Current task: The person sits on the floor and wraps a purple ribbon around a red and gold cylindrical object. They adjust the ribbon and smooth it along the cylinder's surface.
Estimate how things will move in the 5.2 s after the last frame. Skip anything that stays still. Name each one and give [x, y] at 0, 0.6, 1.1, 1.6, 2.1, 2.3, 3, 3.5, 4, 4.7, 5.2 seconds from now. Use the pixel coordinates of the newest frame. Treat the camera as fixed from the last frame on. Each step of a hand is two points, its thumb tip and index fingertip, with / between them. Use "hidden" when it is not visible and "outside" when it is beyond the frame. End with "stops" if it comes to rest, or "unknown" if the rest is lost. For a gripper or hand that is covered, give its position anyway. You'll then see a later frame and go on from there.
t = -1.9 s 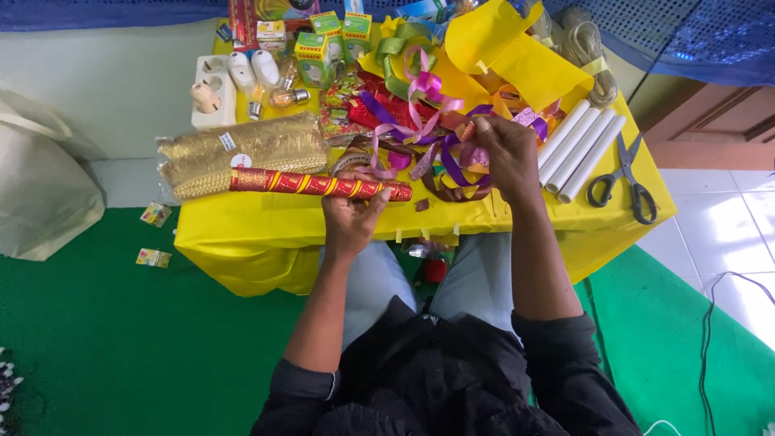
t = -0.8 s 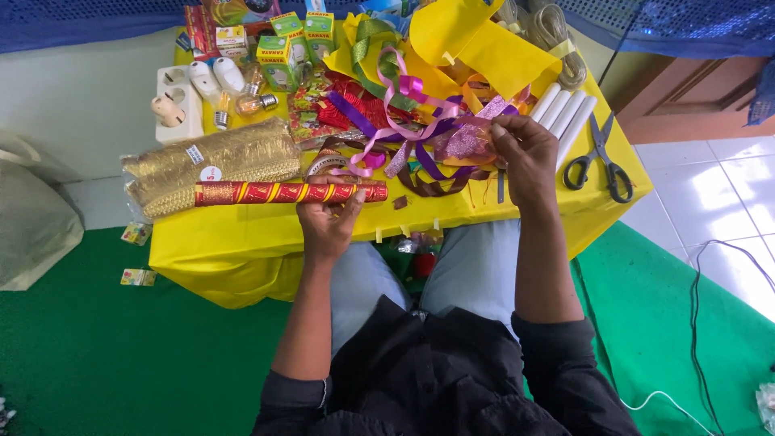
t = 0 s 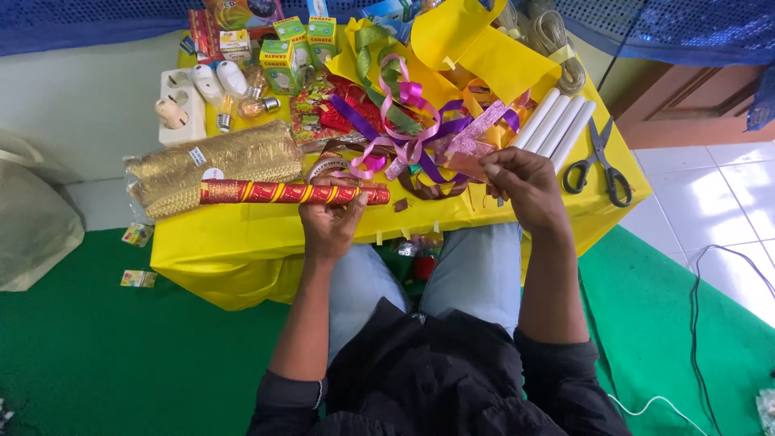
red and gold wrapped tube: [294, 193] [288, 191] [299, 167] [357, 171] [388, 164] [388, 163] [383, 160] [384, 150] [313, 159] [293, 182] [297, 184]
orange glitter ribbon: [469, 166] [498, 156] [504, 158] [503, 169] [491, 180] [485, 183] [480, 187] [477, 196] [515, 137] [505, 144] [505, 144]
dark brown ribbon: [412, 184] [412, 184] [412, 184] [412, 184] [412, 184] [412, 184] [412, 184] [412, 184] [412, 184] [415, 178] [435, 128]
left hand: [366, 199]/[346, 187] [358, 193]/[339, 182] [361, 175]/[349, 165] [402, 183]/[392, 176] [419, 179]/[417, 169] [421, 179]/[417, 168] [408, 169]/[411, 163] [404, 157]/[408, 152] [356, 164]/[351, 156] [340, 178]/[331, 169] [346, 179]/[334, 168]
right hand: [489, 165]/[481, 164] [519, 161]/[512, 154] [518, 156]/[512, 149] [496, 169]/[494, 160] [482, 185]/[478, 175] [479, 188]/[476, 178] [476, 193]/[473, 181] [470, 198]/[467, 186] [496, 136]/[497, 125] [431, 182]/[428, 183] [504, 104]/[500, 105]

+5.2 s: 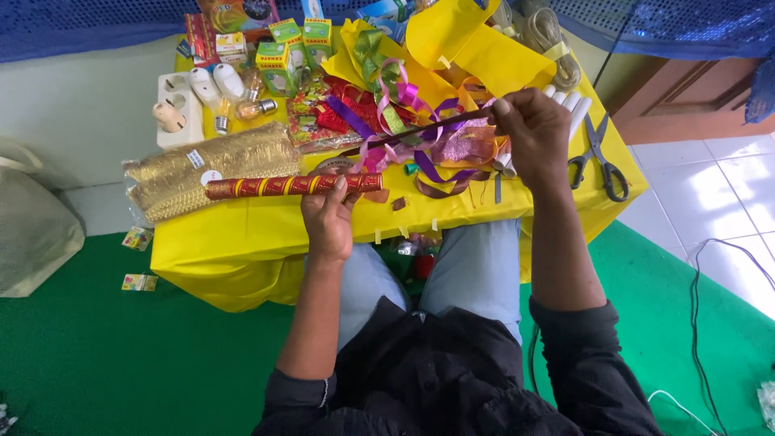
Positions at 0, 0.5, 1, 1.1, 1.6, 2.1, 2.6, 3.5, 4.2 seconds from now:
red and gold wrapped tube: [294, 185] [269, 190] [275, 195] [273, 195] [277, 196] [284, 196] [286, 196] [315, 188] [338, 200]
purple satin ribbon: [350, 116] [350, 116] [350, 116] [350, 116] [350, 116] [350, 116] [451, 54] [463, 114] [426, 156]
dark brown ribbon: [430, 127] [430, 127] [411, 184] [412, 203] stops
left hand: [343, 180]/[331, 169] [312, 178]/[303, 173] [321, 181]/[309, 176] [315, 182]/[305, 178] [323, 181]/[309, 176] [325, 183]/[312, 176] [329, 187]/[318, 176] [367, 183]/[347, 168] [389, 194]/[370, 177]
right hand: [498, 103]/[494, 104] [503, 102]/[496, 99] [421, 168]/[409, 164] [439, 154]/[425, 149] [448, 128]/[441, 115] [433, 114]/[425, 120] [489, 38]/[469, 18] [493, 119]/[489, 105] [433, 172]/[430, 152]

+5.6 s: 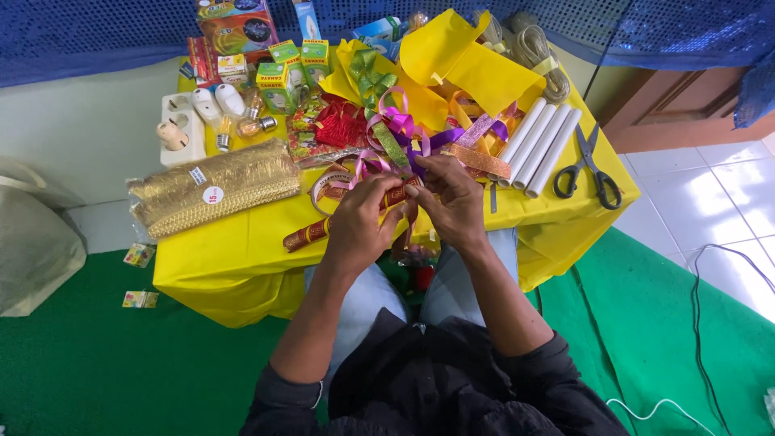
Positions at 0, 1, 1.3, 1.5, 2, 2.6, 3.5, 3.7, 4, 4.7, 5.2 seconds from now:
red and gold wrapped tube: [351, 214] [339, 205] [338, 204] [338, 204] [336, 200] [352, 168] [350, 161] [348, 172] [355, 166] [358, 162] [286, 30]
purple satin ribbon: [418, 160] [402, 167] [401, 166] [400, 166] [402, 163] [379, 147] [379, 138] [383, 145] [384, 147] [384, 146] [346, 60]
left hand: [407, 207]/[401, 181] [388, 178]/[376, 156] [387, 178]/[381, 155] [388, 178]/[387, 154] [383, 175]/[386, 148] [356, 164]/[372, 139] [364, 145]/[372, 114] [369, 155]/[371, 132] [391, 166]/[375, 144] [384, 161]/[388, 128] [326, 3]/[324, 8]
right hand: [408, 185]/[417, 156] [409, 177]/[404, 171] [409, 177]/[402, 174] [408, 178]/[403, 175] [410, 172]/[403, 168] [397, 151]/[389, 149] [402, 150]/[401, 145] [406, 151]/[401, 148] [407, 152]/[402, 150] [407, 146]/[401, 144] [413, 149]/[410, 140]

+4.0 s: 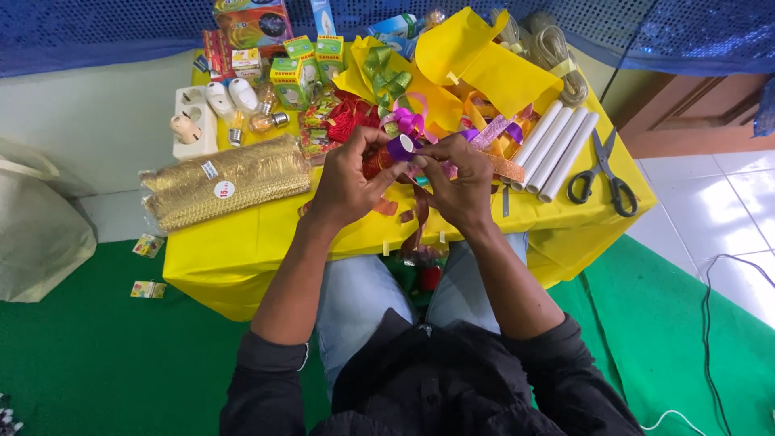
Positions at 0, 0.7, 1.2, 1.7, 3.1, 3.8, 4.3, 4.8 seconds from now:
red and gold wrapped tube: [368, 167] [372, 164] [306, 28] [351, 138] [408, 259] [404, 250] [401, 248] [407, 252]
purple satin ribbon: [400, 149] [399, 148] [366, 60] [408, 109] [425, 199] stops
left hand: [405, 168]/[389, 146] [399, 164]/[404, 129] [347, 2]/[345, 7] [391, 83]/[390, 92] [415, 218]/[418, 192] [413, 221]/[406, 187] [408, 215]/[404, 185] [409, 215]/[404, 192]
right hand: [421, 154]/[417, 152] [421, 148]/[415, 146] [427, 151]/[424, 142] [430, 139]/[418, 135] [448, 186]/[442, 182] [440, 201]/[438, 194] [439, 196]/[438, 198] [449, 198]/[446, 203]

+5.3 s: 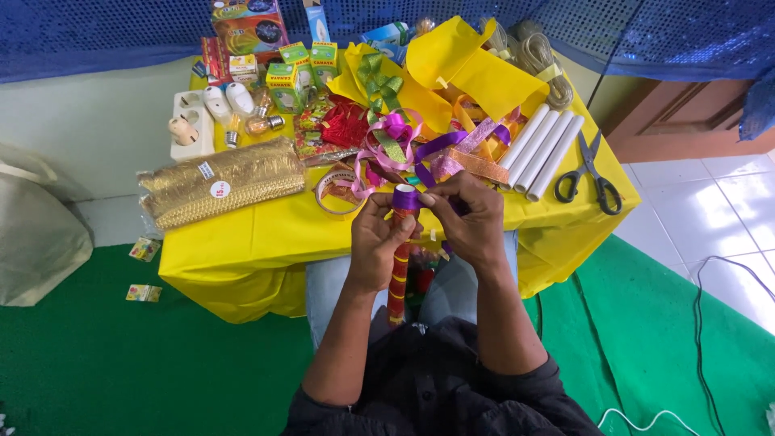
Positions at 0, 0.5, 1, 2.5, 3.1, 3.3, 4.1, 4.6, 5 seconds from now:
left hand: [409, 220]/[403, 200] [391, 211]/[403, 199] [394, 209]/[412, 203] [390, 206]/[396, 196] [399, 211]/[405, 201] [392, 209]/[407, 202] [407, 212]/[401, 201] [408, 212]/[409, 205] [407, 216]/[422, 212]

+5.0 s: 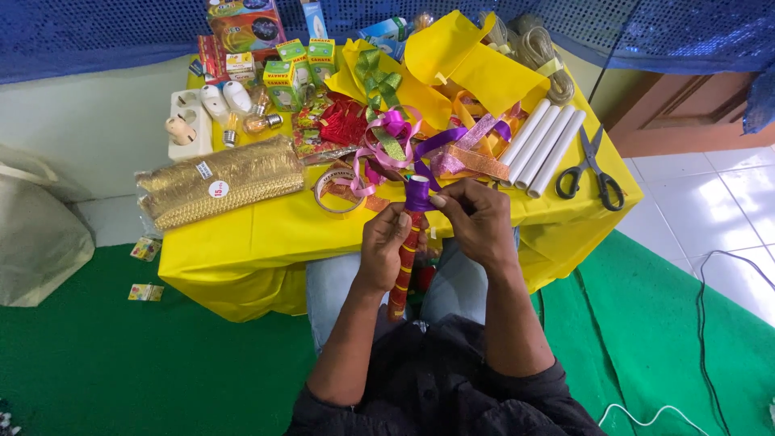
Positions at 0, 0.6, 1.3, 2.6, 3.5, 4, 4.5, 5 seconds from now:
red and gold wrapped tube: [407, 247] [411, 261] [402, 244] [407, 249] [413, 251] [407, 251] [390, 239] [397, 235]
purple satin ribbon: [418, 195] [420, 209] [418, 201] [414, 204] [417, 201] [407, 201] [366, 191] [363, 190]
left hand: [407, 215]/[422, 211] [406, 224]/[429, 233] [415, 221]/[414, 209] [400, 213]/[421, 215] [414, 214]/[424, 209] [393, 211]/[414, 205] [354, 207]/[376, 198] [364, 208]/[366, 185]
right hand: [436, 194]/[434, 200] [423, 215]/[413, 209] [426, 204]/[419, 201] [423, 210]/[421, 207] [425, 212]/[425, 209] [426, 211]/[427, 192] [397, 254]/[388, 211] [403, 253]/[398, 231]

